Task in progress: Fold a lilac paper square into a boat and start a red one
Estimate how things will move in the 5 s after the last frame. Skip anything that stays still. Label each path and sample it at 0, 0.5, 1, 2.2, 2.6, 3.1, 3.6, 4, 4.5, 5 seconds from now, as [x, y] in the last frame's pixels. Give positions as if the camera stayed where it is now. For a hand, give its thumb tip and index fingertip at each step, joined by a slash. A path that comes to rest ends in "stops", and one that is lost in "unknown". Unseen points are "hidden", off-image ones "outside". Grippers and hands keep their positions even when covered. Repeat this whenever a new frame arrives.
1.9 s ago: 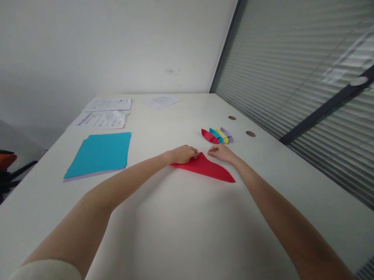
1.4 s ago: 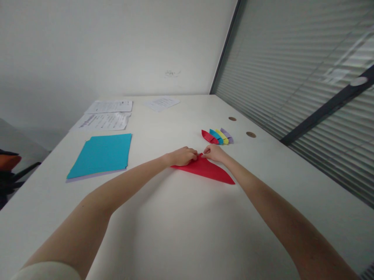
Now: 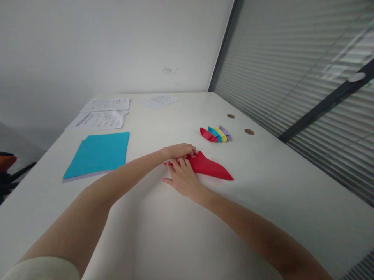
red paper sheet: [202, 165] [201, 164] [201, 164] [197, 164] [193, 149] stops
left hand: [190, 156]/[192, 159] [187, 156]/[191, 161] [191, 158]/[193, 162] [186, 152]/[193, 149] [186, 138]/[186, 143] stops
right hand: [161, 180]/[167, 165] [156, 180]/[165, 167] [199, 145]/[199, 144] [197, 150]/[196, 149] [193, 134]/[194, 134] [197, 130]/[197, 131] stops

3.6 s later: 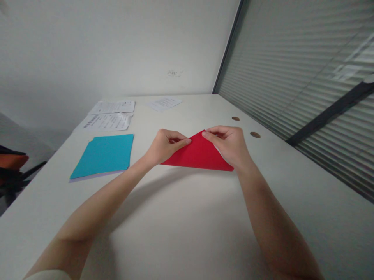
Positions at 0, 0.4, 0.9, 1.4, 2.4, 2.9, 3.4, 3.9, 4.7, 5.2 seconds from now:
red paper sheet: [199, 153] [199, 153] [199, 154] [198, 154] [199, 154] [213, 132] [216, 133] [214, 137] [204, 168] [204, 168]
left hand: [190, 140]/[190, 145] [190, 140]/[189, 145] [190, 140]/[189, 145] [190, 140]/[189, 146] [191, 141]/[191, 146] [178, 126]/[176, 128] [172, 121]/[172, 125] [174, 126]/[171, 128] [168, 159]/[173, 158] [165, 163]/[173, 164]
right hand: [202, 132]/[202, 135] [202, 132]/[202, 135] [202, 133]/[201, 134] [203, 134]/[200, 134] [203, 132]/[200, 136] [237, 114]/[235, 116] [237, 114]/[235, 117] [231, 119]/[230, 121] [207, 154]/[206, 156] [205, 155]/[207, 157]

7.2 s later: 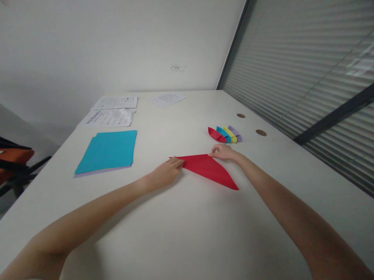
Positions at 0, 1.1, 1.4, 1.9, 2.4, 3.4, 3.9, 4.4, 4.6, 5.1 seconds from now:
red paper sheet: [207, 167] [204, 168] [204, 168] [205, 168] [203, 169] [204, 148] [211, 166] [217, 146] [219, 140] [190, 142]
left hand: [176, 170]/[183, 167] [203, 209]/[207, 179] [206, 213]/[214, 185] [221, 221]/[222, 192] [228, 232]/[236, 199] [200, 146]/[201, 151] [191, 125]/[188, 126] [185, 124]/[179, 118] [183, 122]/[179, 121] [194, 131]/[192, 130]
right hand: [207, 155]/[212, 155] [208, 155]/[212, 155] [208, 155]/[212, 155] [208, 155]/[212, 155] [208, 155]/[212, 155] [226, 139]/[214, 139] [212, 142]/[211, 142] [226, 125]/[223, 122] [229, 123]/[229, 126] [188, 164]/[188, 150]

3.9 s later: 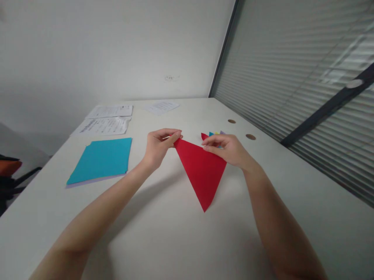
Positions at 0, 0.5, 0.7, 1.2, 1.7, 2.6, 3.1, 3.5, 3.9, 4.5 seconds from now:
red paper sheet: [203, 170] [208, 151] [209, 146] [184, 148] [194, 172] [191, 145] [192, 143] [192, 143] [190, 143] [185, 140]
left hand: [183, 133]/[181, 134] [178, 133]/[172, 126] [176, 130]/[173, 130] [186, 139]/[185, 137] [196, 151]/[196, 155] [181, 135]/[177, 132] [178, 129]/[176, 131] [178, 128]/[177, 130] [174, 127]/[172, 128] [166, 124]/[166, 126]
right hand: [203, 148]/[203, 148] [215, 132]/[212, 130] [217, 131]/[218, 133] [181, 169]/[182, 156] [203, 137]/[201, 139] [224, 126]/[217, 130] [220, 129]/[220, 130] [221, 128]/[221, 129] [221, 129]/[220, 131] [223, 129]/[223, 135]

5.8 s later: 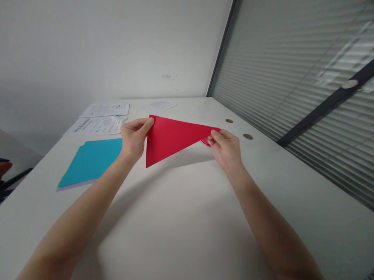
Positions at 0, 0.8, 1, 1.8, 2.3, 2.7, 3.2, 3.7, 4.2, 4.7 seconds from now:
red paper sheet: [172, 138] [170, 138] [169, 138] [170, 137] [171, 136] [171, 136] [169, 138] [178, 146] [186, 172] [186, 168]
left hand: [154, 119]/[153, 121] [153, 118]/[152, 120] [152, 118]/[151, 120] [153, 119]/[153, 122] [153, 120]/[152, 121] [157, 125]/[152, 123] [157, 123]/[152, 122] [169, 132]/[162, 115] [187, 153]/[186, 149] [180, 137]/[180, 141]
right hand: [210, 132]/[212, 134] [211, 131]/[212, 138] [211, 131]/[212, 138] [212, 130]/[212, 132] [212, 130]/[213, 131] [210, 133]/[212, 131] [210, 132]/[211, 131] [204, 133]/[206, 134] [196, 135]/[195, 135] [184, 156]/[184, 152]

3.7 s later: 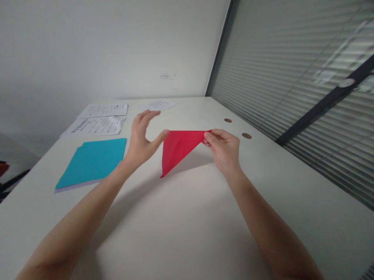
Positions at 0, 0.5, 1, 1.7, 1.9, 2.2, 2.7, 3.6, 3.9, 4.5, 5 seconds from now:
red paper sheet: [178, 146] [186, 172] [186, 168] [184, 179] [186, 174] [187, 181] [189, 180] [190, 174] stops
left hand: [169, 133]/[161, 115] [187, 153]/[186, 149] [179, 137]/[180, 141] [182, 142]/[180, 140] [181, 142]/[181, 141] [180, 145]/[181, 142] [184, 144]/[180, 143] [182, 140]/[180, 139] stops
right hand: [204, 133]/[206, 134] [196, 135]/[195, 135] [184, 156]/[184, 153] [181, 154]/[182, 158] [182, 149]/[182, 153] [183, 151]/[182, 154] [183, 150]/[182, 152] [183, 147]/[182, 149] stops

